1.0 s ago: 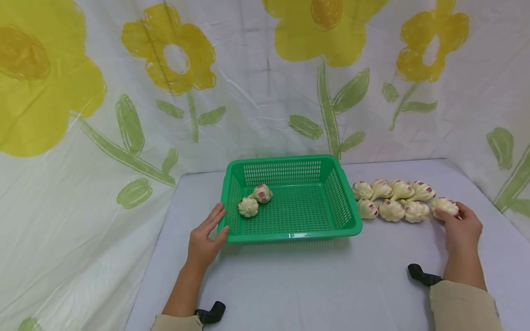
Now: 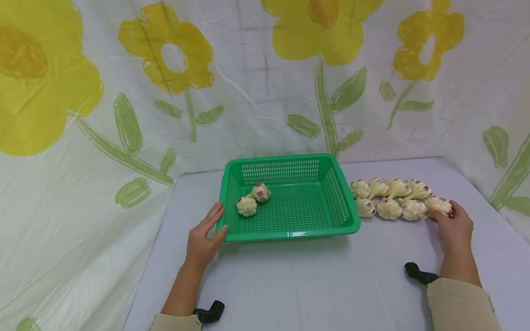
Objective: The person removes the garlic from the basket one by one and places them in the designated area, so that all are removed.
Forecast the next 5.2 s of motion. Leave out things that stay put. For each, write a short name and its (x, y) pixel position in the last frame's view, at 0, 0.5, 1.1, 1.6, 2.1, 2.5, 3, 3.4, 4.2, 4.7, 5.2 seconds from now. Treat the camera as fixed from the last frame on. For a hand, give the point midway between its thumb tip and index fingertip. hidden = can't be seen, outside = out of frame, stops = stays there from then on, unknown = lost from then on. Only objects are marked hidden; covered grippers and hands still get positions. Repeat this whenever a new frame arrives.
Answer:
right hand: (440, 203) (440, 204) (448, 201) (440, 187) (410, 175) (372, 174) (331, 175) unknown

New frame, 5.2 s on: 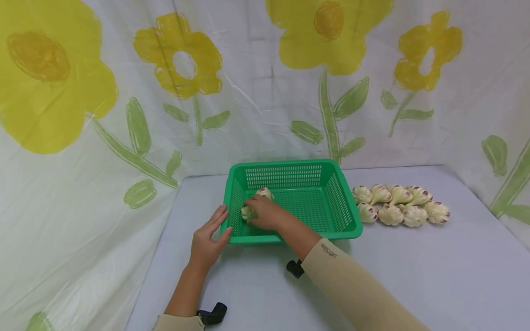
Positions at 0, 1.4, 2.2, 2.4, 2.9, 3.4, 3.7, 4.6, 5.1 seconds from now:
white and purple garlic bulb: (248, 212) (253, 220) (252, 217) (250, 212) (244, 203) (243, 200) (242, 199) (255, 194) (293, 189)
right hand: (242, 213) (250, 223) (247, 217) (245, 212) (239, 207) (238, 201) (237, 201) (251, 193) (290, 189)

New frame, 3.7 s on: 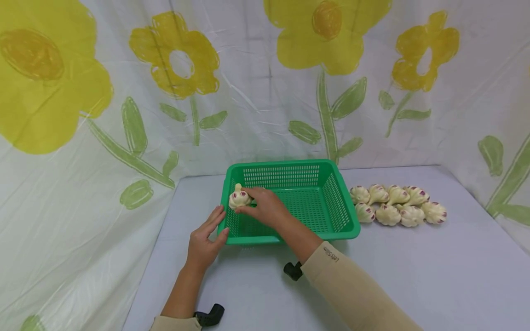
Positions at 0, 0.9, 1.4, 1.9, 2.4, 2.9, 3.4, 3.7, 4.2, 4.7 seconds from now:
white and purple garlic bulb: (239, 200) (252, 194) (291, 189) (345, 191) (381, 212) (379, 236) (375, 233) stops
right hand: (235, 201) (249, 194) (288, 190) (342, 190) (380, 210) (375, 235) (369, 235) (369, 231) (370, 229) (371, 228)

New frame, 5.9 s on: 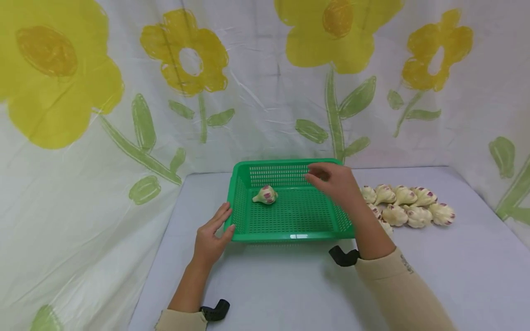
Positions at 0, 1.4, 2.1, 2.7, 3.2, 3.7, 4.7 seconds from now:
white and purple garlic bulb: (267, 195) (267, 202) (267, 210) (266, 213) (264, 215) (261, 212) (259, 205)
right hand: (303, 174) (262, 204) (260, 212) (260, 214) (258, 217) (256, 216) (251, 206)

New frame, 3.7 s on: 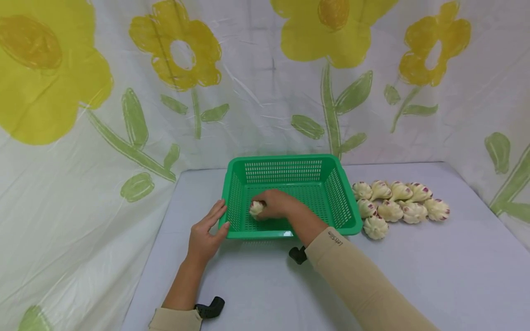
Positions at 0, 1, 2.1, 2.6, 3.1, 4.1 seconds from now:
white and purple garlic bulb: (257, 209) (255, 203) (321, 182) (407, 199) (404, 234) hidden
right hand: (251, 213) (246, 203) (314, 180) (397, 197) (397, 229) unknown

